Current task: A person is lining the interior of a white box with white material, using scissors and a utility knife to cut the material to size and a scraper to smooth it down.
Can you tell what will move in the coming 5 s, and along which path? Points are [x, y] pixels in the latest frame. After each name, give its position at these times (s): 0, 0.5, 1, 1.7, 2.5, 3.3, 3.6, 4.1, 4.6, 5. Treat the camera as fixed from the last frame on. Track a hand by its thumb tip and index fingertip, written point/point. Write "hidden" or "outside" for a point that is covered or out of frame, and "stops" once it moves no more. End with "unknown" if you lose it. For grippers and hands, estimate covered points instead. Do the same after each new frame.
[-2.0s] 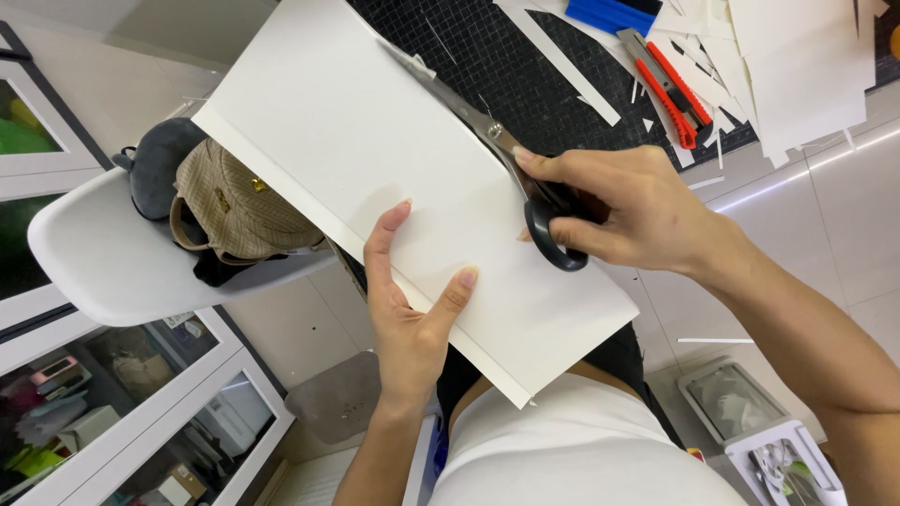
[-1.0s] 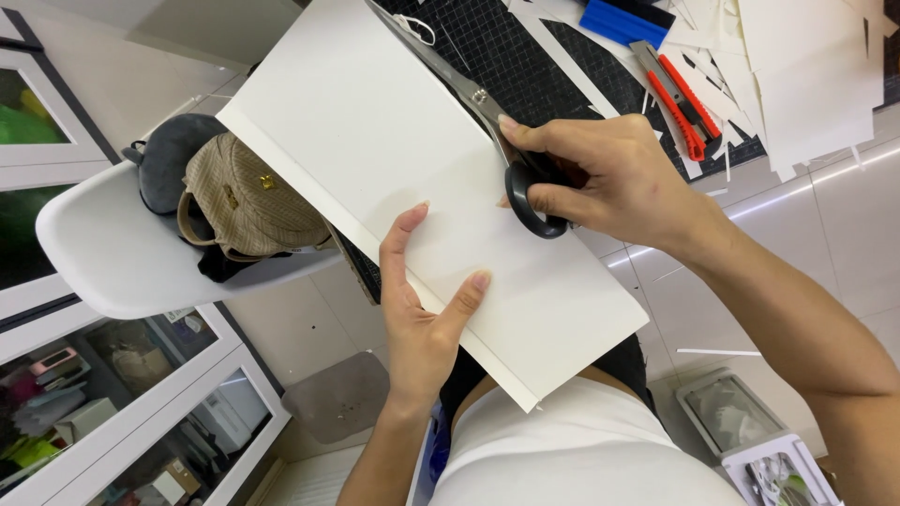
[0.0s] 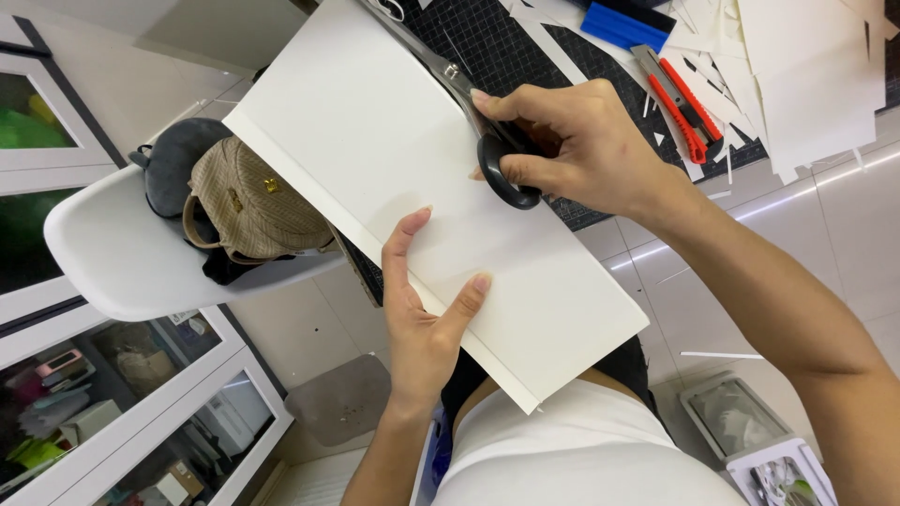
white box: [429, 205] [429, 205] [435, 193] [435, 203] [405, 215] [406, 234] [422, 247] [427, 257] [395, 265] [394, 179]
black-handled scissors: [464, 87] [553, 89] [573, 138] [571, 163] stops
blue scraper: [627, 27] [627, 27] [627, 27] [524, 81] [451, 15] [537, 397] [505, 227] [539, 376] [652, 270] [664, 351]
left hand: [480, 274]/[425, 218] [482, 275]/[426, 217] [466, 280]/[421, 211] [451, 257]/[343, 171] [421, 268]/[324, 187] [418, 274]/[318, 202] [428, 277]/[324, 209] [425, 278]/[316, 217] [417, 349]/[360, 292] [497, 333]/[494, 306]
right hand: [498, 158]/[476, 110] [549, 139]/[541, 71] [582, 142]/[594, 122] [530, 72]/[524, 22] [452, 32]/outside [544, 367]/[524, 373] [514, 239]/[513, 198] [549, 346]/[546, 341] [647, 253]/[612, 253] [610, 262]/[532, 225]

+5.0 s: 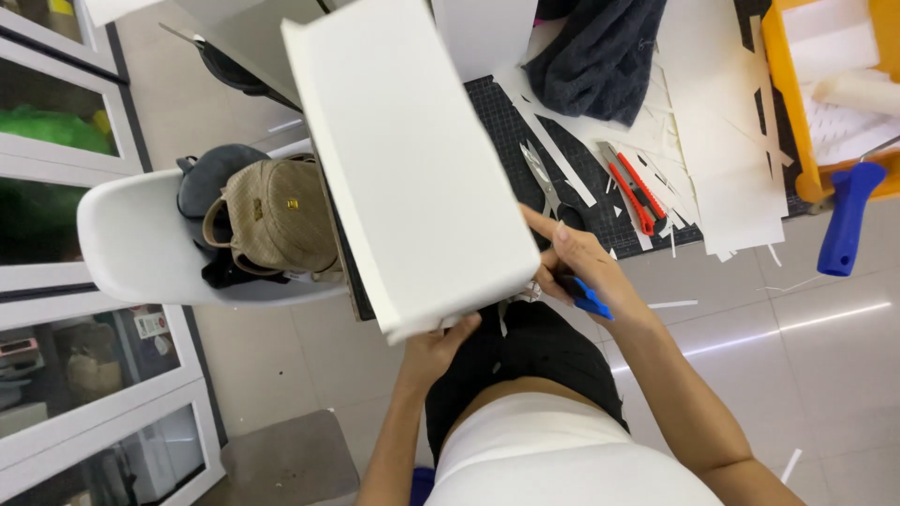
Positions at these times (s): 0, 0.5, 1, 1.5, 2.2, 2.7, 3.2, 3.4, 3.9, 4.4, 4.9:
white box: [411, 162] [506, 181] [423, 196] [415, 189] [421, 199] [420, 199] [416, 208] [417, 204] [420, 206] [428, 198] [432, 197]
blue scraper: [586, 297] [612, 228] [632, 172] [606, 187] stops
left hand: [466, 322]/[467, 294] [481, 248]/[370, 165] [437, 251]/[422, 195] [428, 252]/[418, 202] [423, 254]/[419, 207] [422, 254]/[421, 205] [419, 255]/[419, 207] [420, 253]/[419, 205] [424, 257]/[420, 208] [438, 257]/[427, 208] [443, 257]/[422, 208]
right hand: [554, 225]/[504, 207] [572, 212]/[579, 205] [606, 197]/[585, 183] [542, 260]/[520, 228] [486, 132]/[464, 122] [461, 92]/[442, 98] [438, 69]/[445, 122] [434, 51]/[469, 101] [430, 21]/[452, 77] [644, 211]/[650, 176] [543, 231]/[551, 191]

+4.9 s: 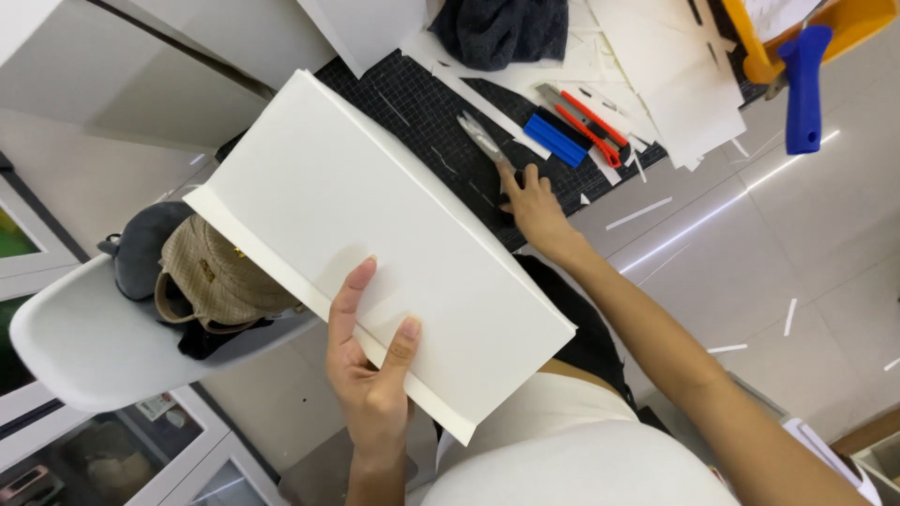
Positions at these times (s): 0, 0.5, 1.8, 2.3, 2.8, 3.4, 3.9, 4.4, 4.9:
black-handled scissors: [501, 162] [512, 170] [666, 423] [649, 399] [657, 411] [643, 386] [640, 383] [642, 383] [634, 370]
left hand: [412, 319]/[370, 266] [412, 321]/[364, 270] [411, 339]/[357, 291] [413, 345]/[361, 301] [416, 347]/[367, 305] [415, 345]/[369, 305] [417, 342]/[370, 302] [416, 336]/[371, 296] [419, 334]/[376, 295]
right hand: [507, 204]/[502, 160] [502, 215]/[510, 175] outside/[675, 413] outside/[657, 398] outside/[670, 412] [667, 502]/[660, 389] outside/[654, 387] outside/[656, 388] [667, 490]/[655, 380]

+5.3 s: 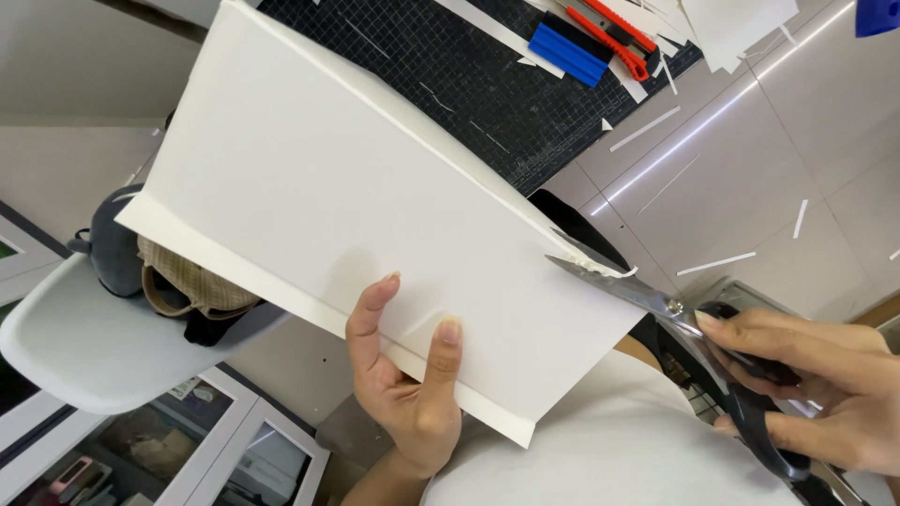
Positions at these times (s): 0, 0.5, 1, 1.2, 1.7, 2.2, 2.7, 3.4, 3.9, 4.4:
black-handled scissors: [689, 320] [685, 319] [667, 303] [649, 286] [644, 283] [644, 276] [645, 261] [610, 250] [606, 242] [564, 210]
right hand: [716, 428]/[700, 310] [717, 416]/[701, 318] [701, 411]/[682, 300] [680, 392]/[660, 286] [681, 391]/[656, 284] [677, 377]/[657, 285] [689, 378]/[655, 259] [638, 361]/[627, 256] [632, 351]/[624, 249] [605, 316]/[582, 217]

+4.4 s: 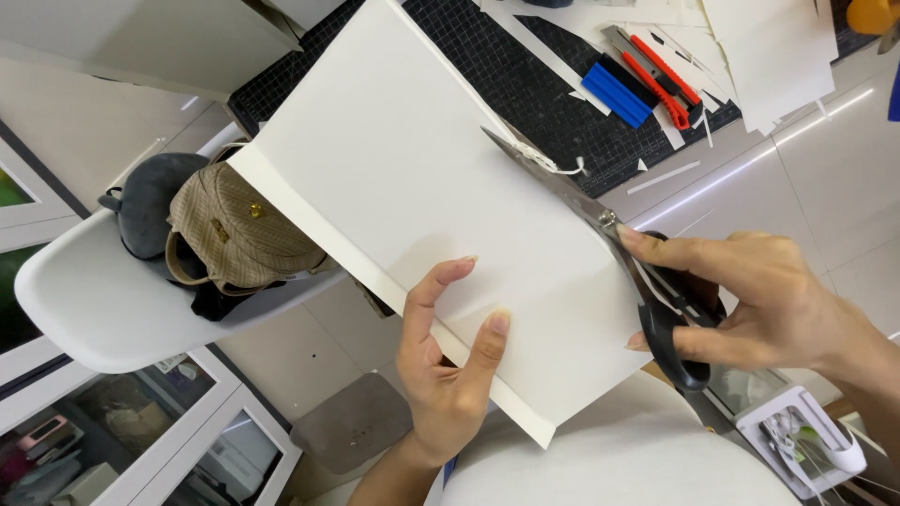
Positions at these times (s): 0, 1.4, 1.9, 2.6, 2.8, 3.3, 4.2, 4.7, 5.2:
white box: [447, 222] [453, 227] [463, 232] [467, 233] [470, 236] [469, 238] [468, 237] [469, 237] [432, 224]
black-handled scissors: [619, 236] [581, 192] [599, 213] [613, 191] [580, 167] [541, 134] [537, 134] [527, 119] [645, 58]
left hand: [497, 316]/[464, 270] [497, 318]/[467, 269] [494, 315]/[463, 267] [501, 315]/[465, 271] [500, 316]/[467, 271] [499, 314]/[469, 272] [496, 316]/[469, 274] [493, 318]/[466, 275] [458, 322]/[417, 253]
right hand: [643, 340]/[637, 245] [616, 292]/[597, 206] [634, 287]/[612, 194] [647, 290]/[614, 192] [632, 272]/[580, 167] [579, 247]/[549, 141] [577, 234]/[548, 151] [569, 219]/[544, 138] [637, 109]/[643, 65]

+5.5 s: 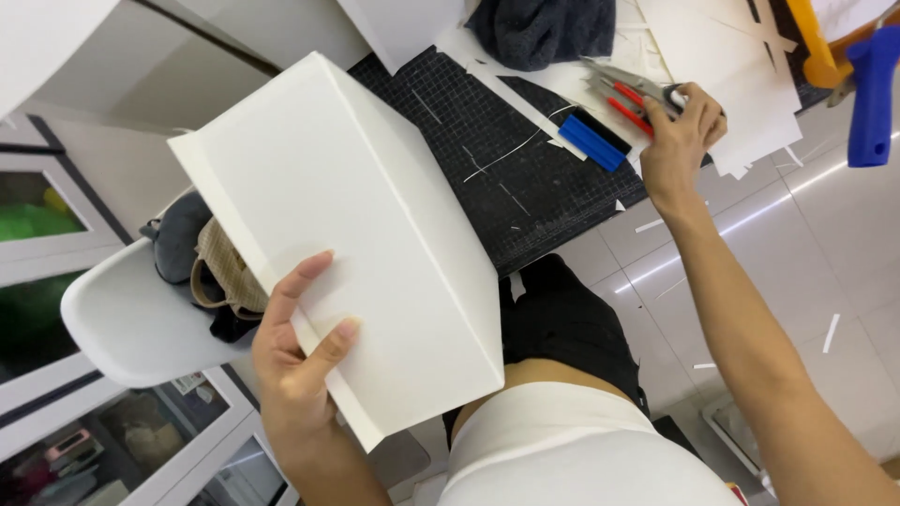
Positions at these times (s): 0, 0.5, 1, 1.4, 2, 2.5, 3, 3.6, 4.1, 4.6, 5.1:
white box: [352, 246] [346, 252] [341, 255] [336, 250] [334, 261] [344, 272] [338, 268] [332, 262] [334, 261] [326, 253] [369, 294]
blue scraper: [593, 139] [478, 155] [359, 111] [381, 161] [457, 344] [458, 341] [482, 394] [338, 84] [334, 141] [263, 12] [498, 101]
left hand: [356, 323]/[325, 262] [361, 303]/[256, 235] [355, 302]/[246, 234] [357, 299]/[246, 235] [354, 303]/[228, 256] [356, 300]/[219, 263] [352, 303]/[216, 268] [336, 303]/[230, 240] [331, 297]/[232, 236] [325, 293]/[226, 232] [370, 337]/[233, 281]
right hand: [660, 133]/[642, 108] [480, 161]/[475, 113] [371, 117]/[363, 52] [403, 170]/[394, 111] [468, 315]/[450, 272] [475, 322]/[457, 275] [492, 360]/[471, 340] [357, 94]/[359, 23] [354, 134]/[326, 70] [292, 19]/outside [495, 88]/[485, 42]

